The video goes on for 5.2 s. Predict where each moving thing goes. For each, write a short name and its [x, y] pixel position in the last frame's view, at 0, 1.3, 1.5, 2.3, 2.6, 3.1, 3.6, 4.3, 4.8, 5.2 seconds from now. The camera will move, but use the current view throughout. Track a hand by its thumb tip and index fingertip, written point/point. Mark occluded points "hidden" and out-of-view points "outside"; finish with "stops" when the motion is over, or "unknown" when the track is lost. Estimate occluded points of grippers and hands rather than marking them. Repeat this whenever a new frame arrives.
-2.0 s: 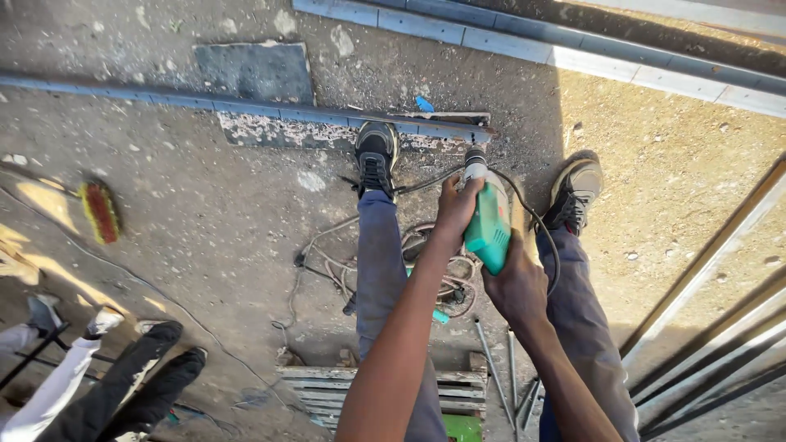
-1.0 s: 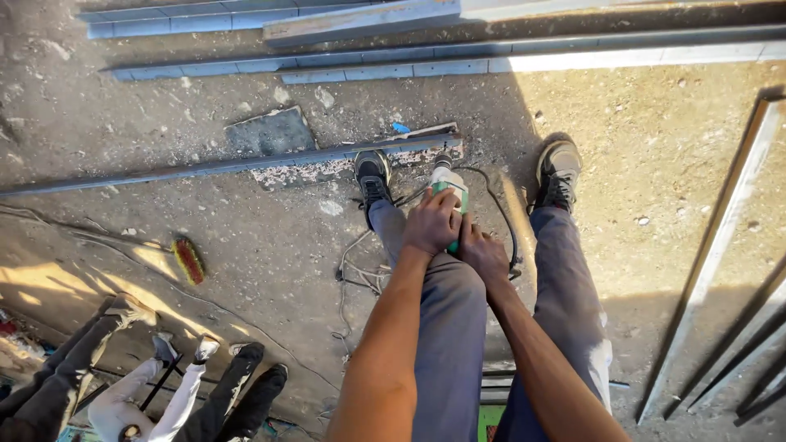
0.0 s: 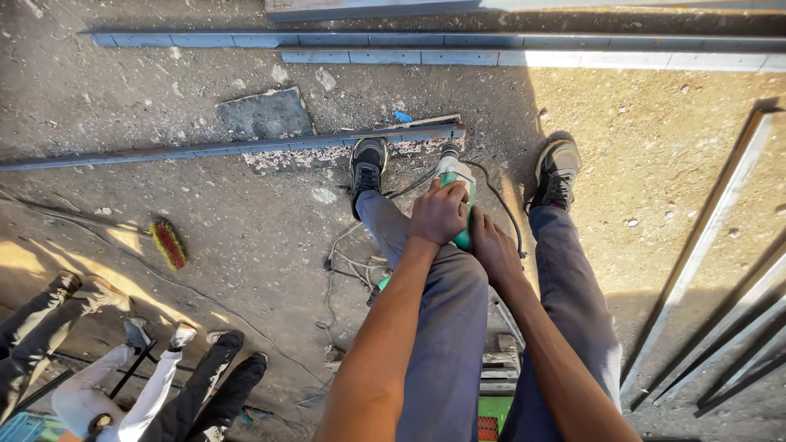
left hand: [459, 203]/[462, 203] [449, 191]/[463, 197] [446, 190]/[462, 196] [456, 187]/[457, 186] [457, 192]/[463, 192] [450, 191]/[459, 191] stops
right hand: [470, 243]/[475, 207] [468, 242]/[476, 207] [466, 243]/[474, 208] [474, 242]/[475, 209] [483, 239]/[476, 207] [485, 234]/[474, 209] [478, 235]/[471, 206] [476, 241]/[473, 214] [483, 235]/[478, 214] [482, 238]/[477, 215]

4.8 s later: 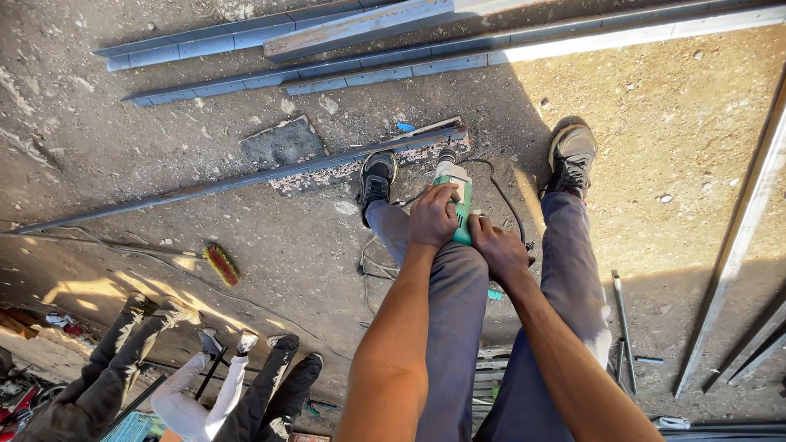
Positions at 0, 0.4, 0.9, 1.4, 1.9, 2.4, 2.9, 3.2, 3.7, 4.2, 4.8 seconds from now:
right hand: [482, 241]/[475, 221] [482, 244]/[474, 223] [482, 243]/[470, 226] [462, 260]/[459, 227] [469, 255]/[462, 224] [472, 254]/[467, 224] [475, 253]/[468, 223] [476, 253]/[469, 223] [476, 254]/[470, 224] [475, 252]/[470, 223] [479, 248]/[474, 224]

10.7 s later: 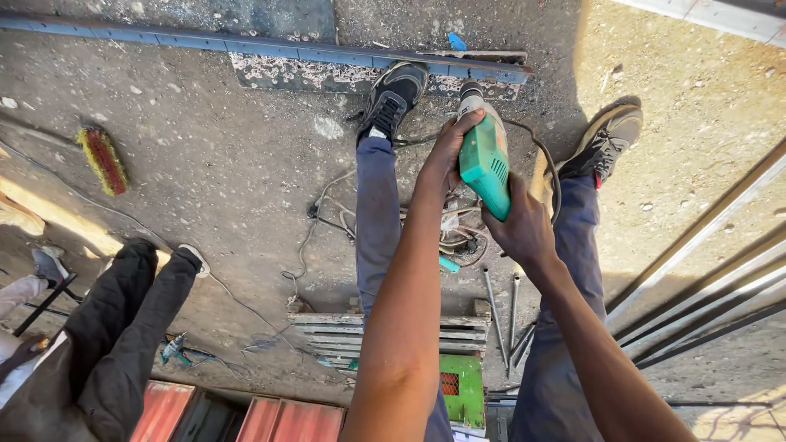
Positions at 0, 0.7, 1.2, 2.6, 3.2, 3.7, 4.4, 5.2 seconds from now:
green electric drill: [484, 153] [484, 154] [486, 151] [489, 138] [480, 130] [459, 132] [478, 131] [479, 137]
left hand: [489, 110]/[471, 115] [488, 109]/[471, 114] [488, 109]/[479, 112] [488, 92]/[485, 106] [468, 113]/[460, 108] [438, 121]/[436, 112] [452, 128]/[460, 118] [465, 129]/[455, 118]
right hand: [485, 205]/[506, 178] [483, 207]/[506, 178] [484, 203]/[508, 171] [497, 195]/[517, 135] [501, 193]/[499, 122] [476, 194]/[482, 125] [502, 189]/[497, 125] [501, 200]/[505, 136]

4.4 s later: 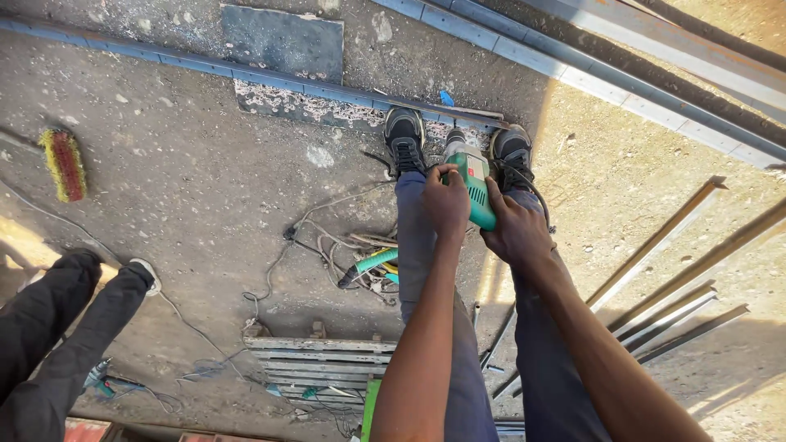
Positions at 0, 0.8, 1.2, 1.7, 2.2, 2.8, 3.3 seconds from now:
right hand: [487, 230]/[486, 177] [485, 238]/[492, 187] [483, 236]/[490, 185] [470, 234]/[485, 186] [481, 237]/[493, 192] [476, 235]/[486, 187] [469, 234]/[483, 192]

